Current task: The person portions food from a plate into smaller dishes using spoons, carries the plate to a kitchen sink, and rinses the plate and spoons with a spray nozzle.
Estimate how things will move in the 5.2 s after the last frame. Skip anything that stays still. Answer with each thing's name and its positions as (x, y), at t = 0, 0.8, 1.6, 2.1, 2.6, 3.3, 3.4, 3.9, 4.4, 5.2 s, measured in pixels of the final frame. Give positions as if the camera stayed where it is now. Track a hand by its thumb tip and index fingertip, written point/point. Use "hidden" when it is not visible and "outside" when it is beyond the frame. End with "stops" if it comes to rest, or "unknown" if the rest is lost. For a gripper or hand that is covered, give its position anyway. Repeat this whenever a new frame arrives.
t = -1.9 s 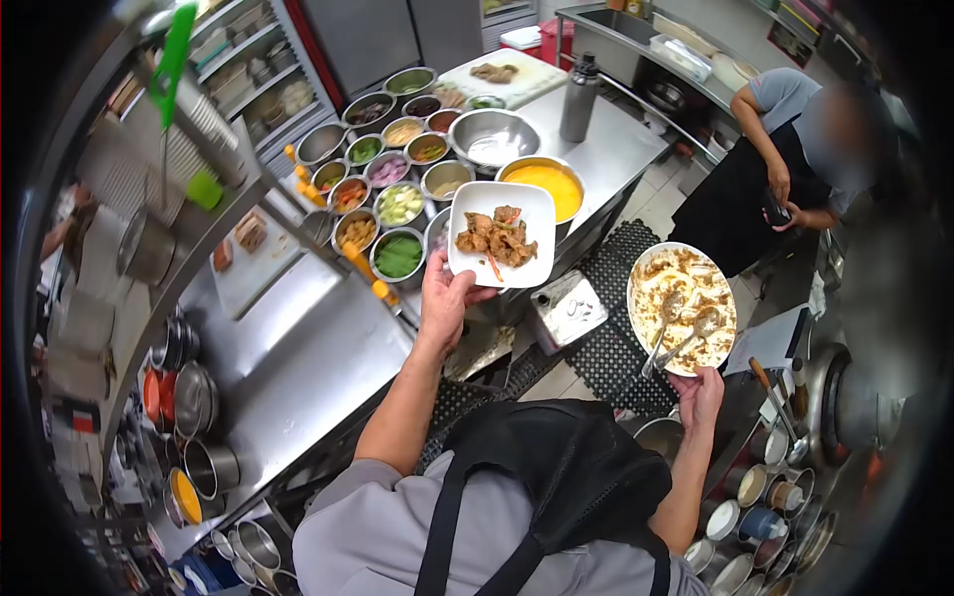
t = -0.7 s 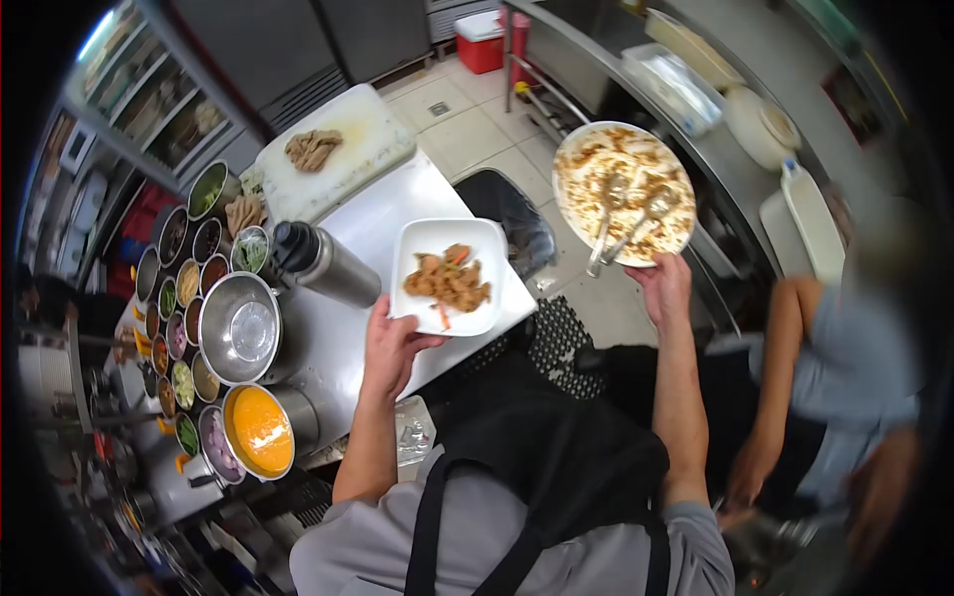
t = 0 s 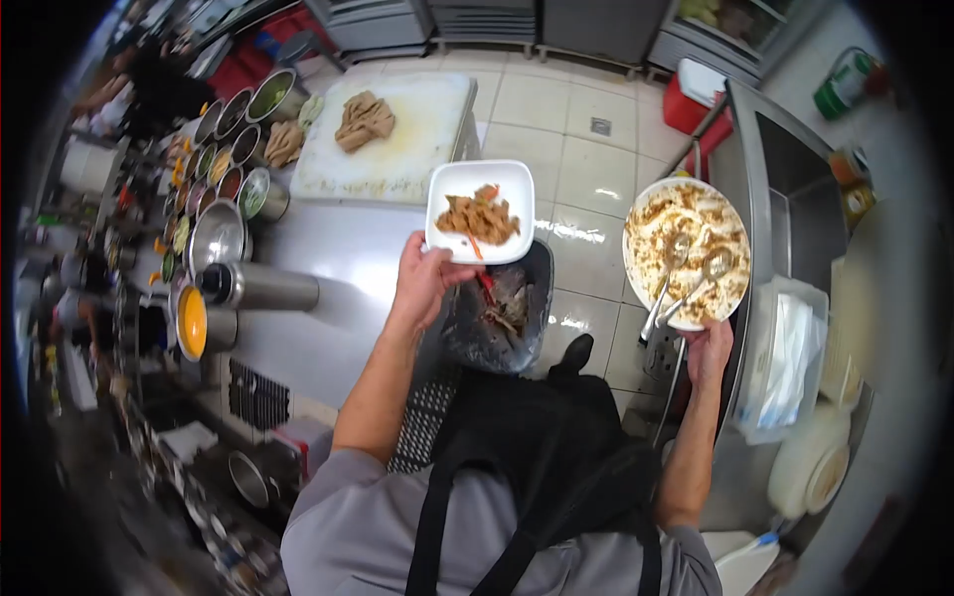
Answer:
small square white dish of food: (480, 213) (399, 100) outside outside (240, 4) (194, 40) (187, 46) (175, 54) stops
large round white plate: (687, 253) (623, 49) outside outside outside outside (245, 2) (237, 6) (217, 17) (185, 54)
pair of metal spoons: (678, 285) (638, 75) outside outside outside outside (250, 2) (240, 6) (216, 21) (183, 56)
left hand: (449, 253)/(449, 238) (391, 172)/(383, 168) (355, 23)/(345, 30) (293, 18)/(290, 23) (246, 23)/(243, 27) (199, 52)/(198, 55) (192, 57)/(191, 60) (178, 62)/(178, 64) stops
right hand: (709, 316)/(708, 297) (671, 79)/(662, 77) outside outside outside outside outside outside (214, 16)/(220, 16) (181, 51)/(188, 49)

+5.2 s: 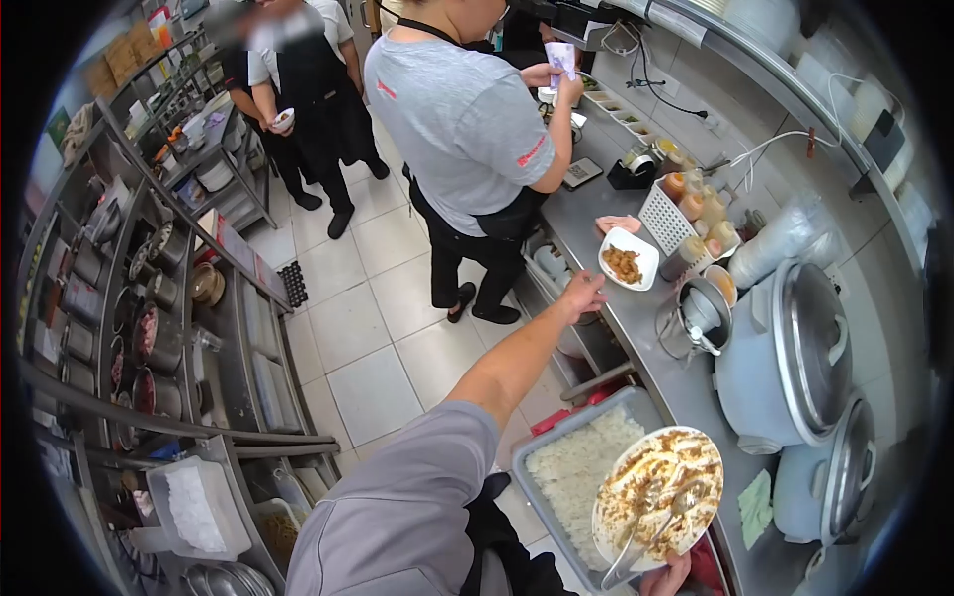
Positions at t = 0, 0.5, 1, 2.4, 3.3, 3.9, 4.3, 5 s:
small square white dish of food: (628, 259) (601, 247) hidden hidden hidden hidden hidden hidden
large round white plate: (657, 499) (473, 358) (350, 233) (336, 67) (324, 39) (349, 37) (354, 42) (355, 56)
pair of metal spoons: (645, 530) (486, 392) (359, 261) (336, 75) (324, 44) (348, 41) (353, 46) (352, 62)
left hand: (603, 274)/(593, 274) (371, 333)/(368, 334) (295, 252)/(294, 250) (282, 179)/(280, 184) (296, 97)/(294, 100) (295, 86)/(295, 87) (321, 37)/(322, 35) (371, 30)/(373, 29)
right hand: (670, 547)/(676, 527) (508, 401)/(509, 384) (369, 247)/(369, 244) (340, 66)/(341, 68) (328, 37)/(327, 39) (350, 38)/(350, 40) (355, 41)/(356, 43) (358, 55)/(359, 56)

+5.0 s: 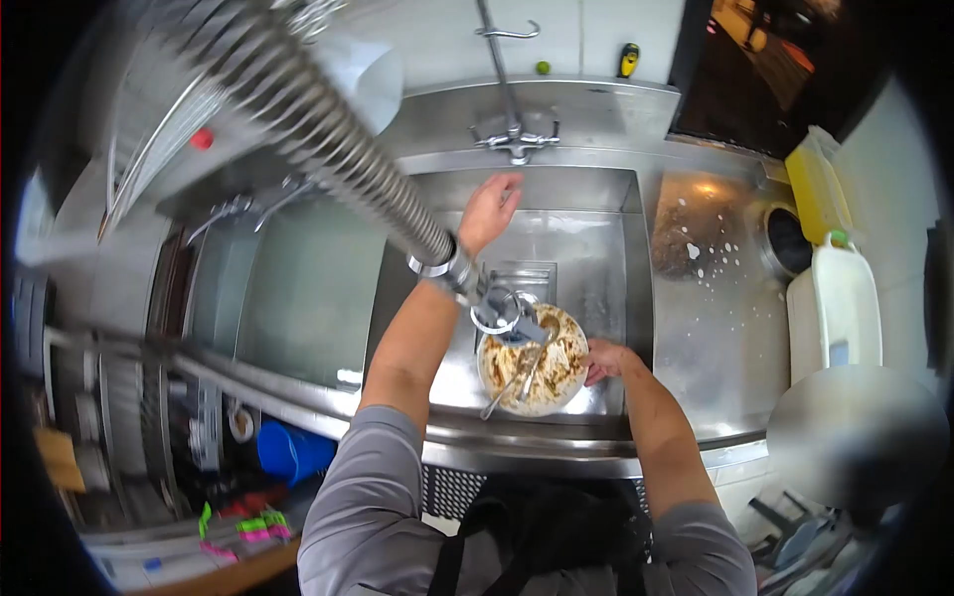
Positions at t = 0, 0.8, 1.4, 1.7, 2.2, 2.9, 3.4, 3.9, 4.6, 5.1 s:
pair of metal spoons: (520, 375) (515, 391) (515, 391) (514, 390) (534, 382) (528, 374) (538, 337) (531, 340) (571, 329) (605, 320)
spray nozzle on spring hose: (498, 308) (524, 342) (475, 378) (502, 357) (516, 331) (515, 346) (527, 331) (546, 340) (526, 346) (482, 358)
left hand: (518, 192)/(519, 174) (536, 353)/(541, 342) (491, 365)/(490, 361) (519, 372)/(524, 358) (542, 365)/(528, 354) (542, 353)/(544, 358) (520, 349)/(524, 339) (516, 359)/(515, 353) (540, 349)/(544, 348) (616, 323)/(620, 322)
right hand: (576, 362)/(569, 354) (538, 352)/(530, 338) (480, 365)/(490, 332) (514, 360)/(525, 330) (532, 335)/(541, 322) (529, 337)/(541, 329) (520, 342)/(529, 315) (537, 348)/(550, 325) (513, 357)/(524, 328) (643, 354)/(652, 336)

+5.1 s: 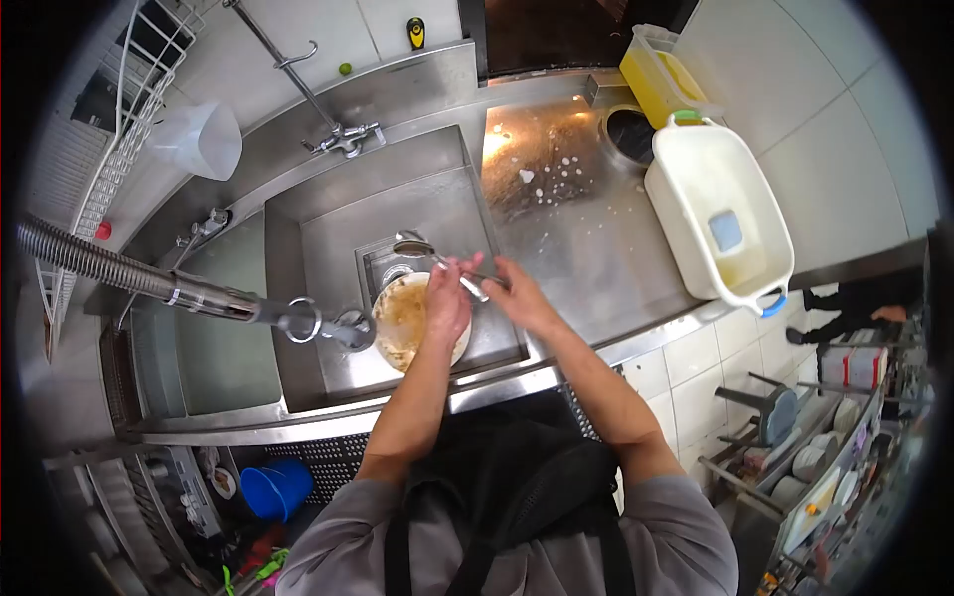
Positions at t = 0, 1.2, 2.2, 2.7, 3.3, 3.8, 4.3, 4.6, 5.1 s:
pair of metal spoons: (438, 261) hidden (897, 394) (898, 393) (625, 580) hidden hidden hidden hidden
spray nozzle on spring hose: (344, 328) (375, 323) (352, 297) (352, 297) (352, 297) (352, 297) (340, 335) (327, 344) (318, 305)
left hand: (451, 261)/(456, 258) (381, 298)/(386, 290) (429, 443)/(417, 433) (475, 436)/(471, 422) (675, 404)/(672, 380) (338, 331)/(336, 327) (360, 309)/(362, 309) (374, 322)/(372, 317) (371, 324)/(368, 322)
right hand: (488, 279)/(496, 262) (394, 301)/(388, 299) (888, 421)/(903, 422) (894, 416)/(899, 410) (656, 556)/(640, 565) (309, 330)/(298, 261) (315, 316)/(319, 316) (308, 333)/(313, 332) (299, 297)/(305, 296)

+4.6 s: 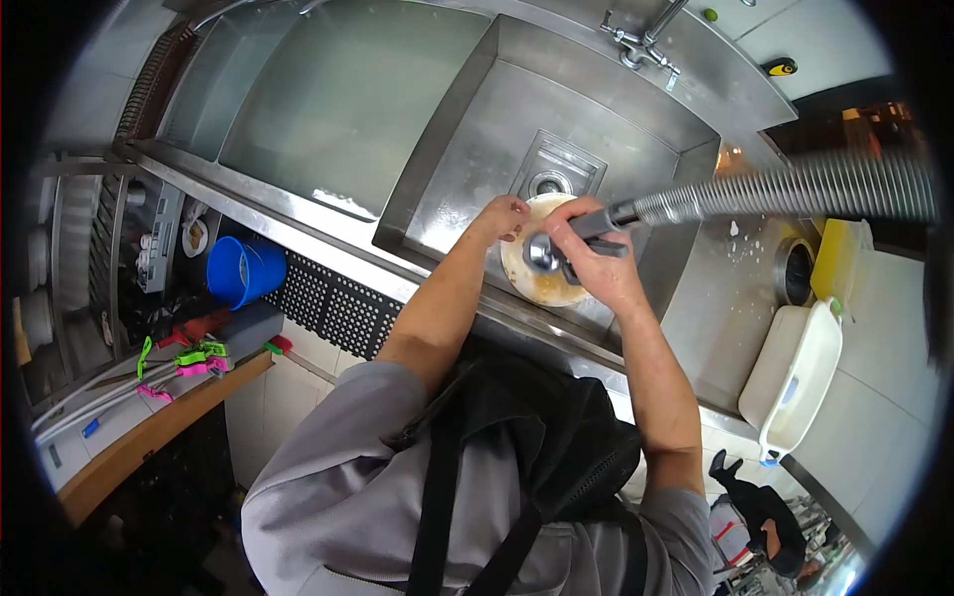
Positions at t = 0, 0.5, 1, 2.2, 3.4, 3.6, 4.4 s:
large round white plate: (550, 252) (554, 251) (554, 243) (500, 189) (492, 195) stops
spray nozzle on spring hose: (552, 247) (571, 199) (638, 227) (500, 198) (518, 201) (506, 174) (603, 250)
left hand: (530, 220)/(529, 212) (512, 212)/(506, 205) (511, 237)/(520, 231) (467, 209)/(464, 200) (525, 186)/(533, 183) (511, 161)/(523, 161) (563, 208)/(568, 199)
right hand: (555, 228)/(557, 229) (576, 182)/(577, 185) (660, 198)/(660, 200) (508, 166)/(508, 167) (526, 167)/(531, 165) (505, 150)/(516, 136) (613, 170)/(608, 165)

